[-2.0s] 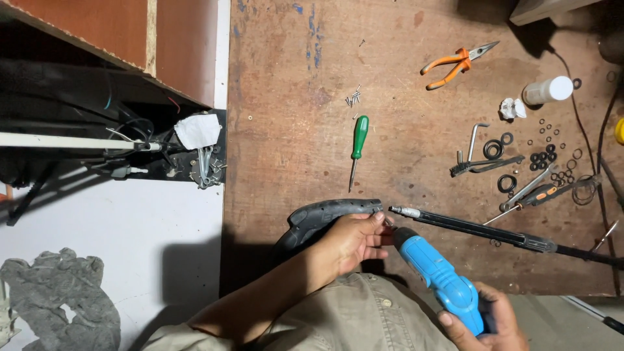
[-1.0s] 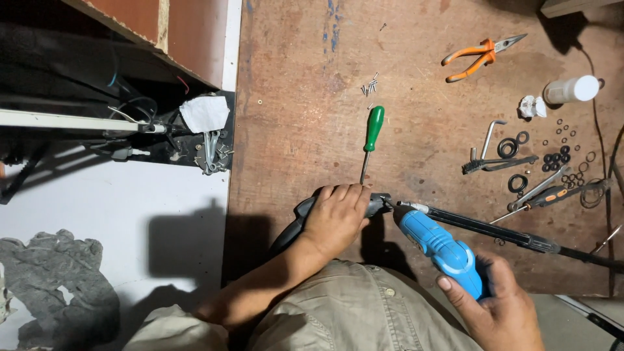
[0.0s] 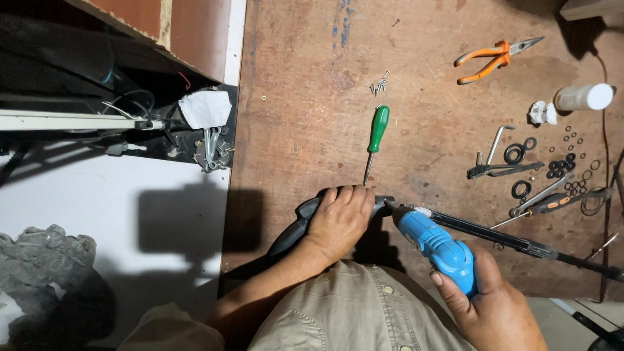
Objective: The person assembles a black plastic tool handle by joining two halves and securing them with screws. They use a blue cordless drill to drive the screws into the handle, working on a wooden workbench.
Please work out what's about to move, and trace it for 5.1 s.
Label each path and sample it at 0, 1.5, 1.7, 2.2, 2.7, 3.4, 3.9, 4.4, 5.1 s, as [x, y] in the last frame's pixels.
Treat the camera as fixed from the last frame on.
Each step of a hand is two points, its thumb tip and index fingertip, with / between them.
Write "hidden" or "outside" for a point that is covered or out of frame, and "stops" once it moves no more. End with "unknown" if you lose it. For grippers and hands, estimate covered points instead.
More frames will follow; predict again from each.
blue cordless drill: [441, 248] [437, 245] [435, 245] [433, 243] [439, 245] [477, 256] [486, 264] [483, 262] [471, 270]
black plastic spray gun handle: [313, 208] [312, 207] [311, 208] [311, 208] [312, 209] [344, 187] stops
left hand: [362, 202]/[369, 189] [362, 199]/[367, 189] [362, 200]/[366, 189] [361, 202]/[366, 188] [363, 201]/[368, 190] [399, 160]/[398, 149] [352, 90]/[357, 84] [356, 196]/[365, 190] [365, 227]/[369, 225]
right hand: [438, 280]/[462, 246] [434, 275]/[459, 245] [433, 276]/[456, 243] [430, 276]/[457, 246] [442, 278]/[456, 247] [492, 272]/[484, 266] [493, 292]/[501, 265] [497, 295]/[499, 262] [492, 304]/[490, 270]

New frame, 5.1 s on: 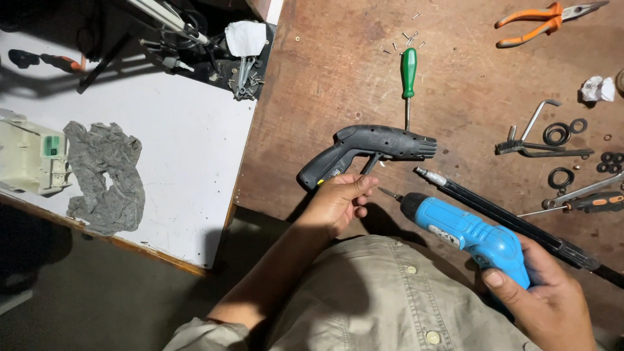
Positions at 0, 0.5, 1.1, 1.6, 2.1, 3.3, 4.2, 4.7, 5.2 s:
blue cordless drill: [473, 236] [481, 245] [477, 233] [441, 223] [432, 208] [422, 199] [420, 197] [419, 196] [417, 184]
small silver screw: [379, 188] [386, 199] [384, 185] [382, 165] [379, 158] [375, 156] [375, 156] [375, 156] hidden
left hand: [370, 179]/[376, 181] [379, 195]/[387, 197] [379, 182]/[386, 183] [392, 172]/[404, 175] [379, 168]/[384, 171] [351, 157]/[335, 128] stops
right hand: [488, 272]/[495, 241] [497, 281]/[505, 245] [492, 260]/[480, 247] [441, 258]/[462, 235] [426, 244]/[457, 215] [413, 226]/[454, 216] [410, 224]/[450, 209] [409, 225]/[449, 212] [407, 210]/[443, 192]

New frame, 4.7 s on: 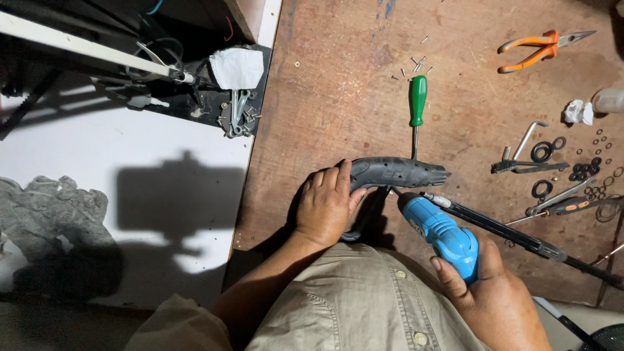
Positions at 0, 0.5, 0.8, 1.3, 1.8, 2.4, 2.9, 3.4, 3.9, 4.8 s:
blue cordless drill: [443, 232] [446, 225] [468, 239] [496, 229] [480, 227] [433, 249] [434, 243] [427, 236] [409, 231] [408, 230]
small silver screw: hidden hidden hidden hidden hidden [355, 195] [363, 192] [370, 191] hidden hidden
left hand: [366, 190]/[347, 161] [366, 189]/[346, 161] [366, 192]/[346, 160] [380, 82]/[384, 80] [366, 152]/[372, 144] [350, 182]/[351, 190] [358, 181]/[372, 190] [375, 198]/[381, 196] [357, 196]/[367, 199] [330, 197]/[340, 181]
right hand: [441, 266]/[471, 246] [444, 258]/[469, 230] [475, 269]/[484, 238] [501, 255]/[514, 232] [494, 262]/[496, 230] [446, 286]/[455, 239] [442, 283]/[458, 242] [427, 277]/[446, 229] [410, 270]/[433, 218] [407, 264]/[437, 219]

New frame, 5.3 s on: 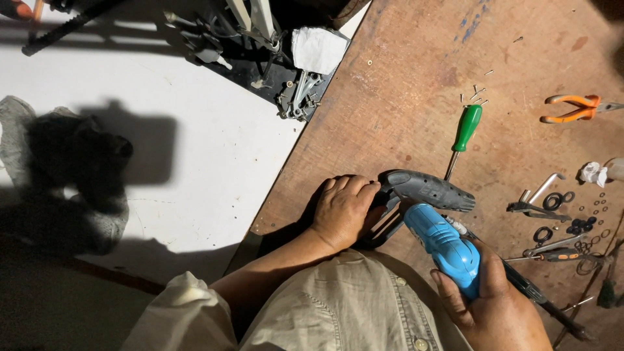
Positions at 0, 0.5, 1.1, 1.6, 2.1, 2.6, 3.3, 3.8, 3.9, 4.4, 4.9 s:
blue cordless drill: [444, 246] [442, 244] [441, 244] [442, 240] [437, 232] [435, 225] [488, 244] [514, 274] [510, 274] [499, 286] [409, 309]
left hand: [364, 201]/[378, 186] [362, 205]/[377, 187] [362, 205]/[377, 186] [362, 206]/[377, 185] [377, 204]/[376, 185] [386, 209]/[375, 187] [381, 203]/[378, 181] [450, 81]/[447, 81] [441, 81]/[444, 79] [407, 165]/[407, 160] [348, 231]/[349, 240]
right hand: [439, 279]/[474, 240] [438, 281]/[475, 238] [437, 279]/[474, 237] [439, 275]/[471, 235] [436, 267]/[462, 225] [432, 254]/[462, 222] [497, 286]/[504, 237] [523, 300]/[527, 276] [518, 301]/[521, 277] [510, 318]/[509, 288] [416, 343]/[428, 307]

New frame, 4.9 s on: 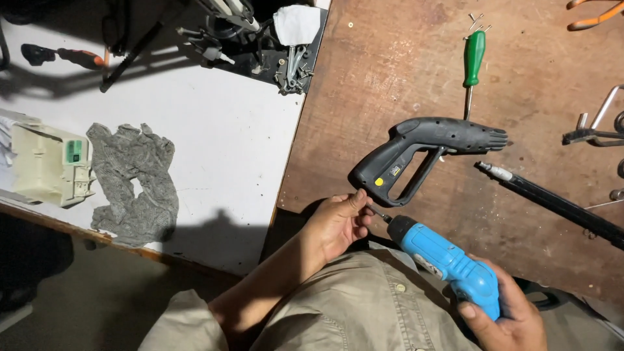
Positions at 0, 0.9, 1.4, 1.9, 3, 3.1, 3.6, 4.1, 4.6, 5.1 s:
blue cordless drill: [450, 265] [451, 288] [446, 274] [446, 268] [444, 266] [444, 265] [443, 265] [442, 263] [444, 263] [445, 259]
small silver screw: [369, 206] [403, 209] [399, 208] [396, 205] [397, 206] [397, 206] hidden hidden hidden hidden
left hand: [365, 191]/[370, 202] [403, 212]/[416, 217] [395, 210]/[405, 219] [389, 173]/[378, 143] stops
right hand: [462, 299]/[474, 261] [443, 328]/[476, 286] [443, 312]/[472, 267] [442, 304]/[471, 264] [435, 300]/[471, 265] [435, 299]/[471, 265] [434, 298]/[469, 263] [434, 298]/[469, 264] [434, 298]/[469, 261] [438, 293]/[464, 256]

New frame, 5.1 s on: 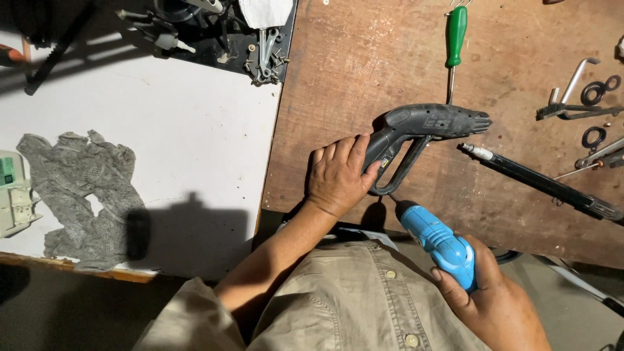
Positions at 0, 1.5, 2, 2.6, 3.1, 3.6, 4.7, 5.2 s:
blue cordless drill: [442, 244] [515, 226] [475, 239] [444, 260] [455, 279] [435, 266] [428, 239] [437, 227]
black plastic spray gun handle: [403, 122] [430, 114] stops
small silver screw: hidden hidden [395, 169] [394, 189] [393, 193] [388, 189] [383, 179] hidden
left hand: [378, 161]/[364, 134] [429, 35]/[435, 26] [391, 150]/[394, 162] [401, 173]/[399, 184] [396, 181]/[395, 191] [390, 181]/[393, 194] [375, 177]/[384, 184] [373, 178]/[377, 148]
right hand: [438, 279]/[458, 238] [524, 259]/[535, 225] [480, 275]/[494, 236] [442, 301]/[469, 256] [449, 315]/[479, 279] [429, 306]/[461, 263] [427, 277]/[447, 231] [435, 261]/[459, 225]

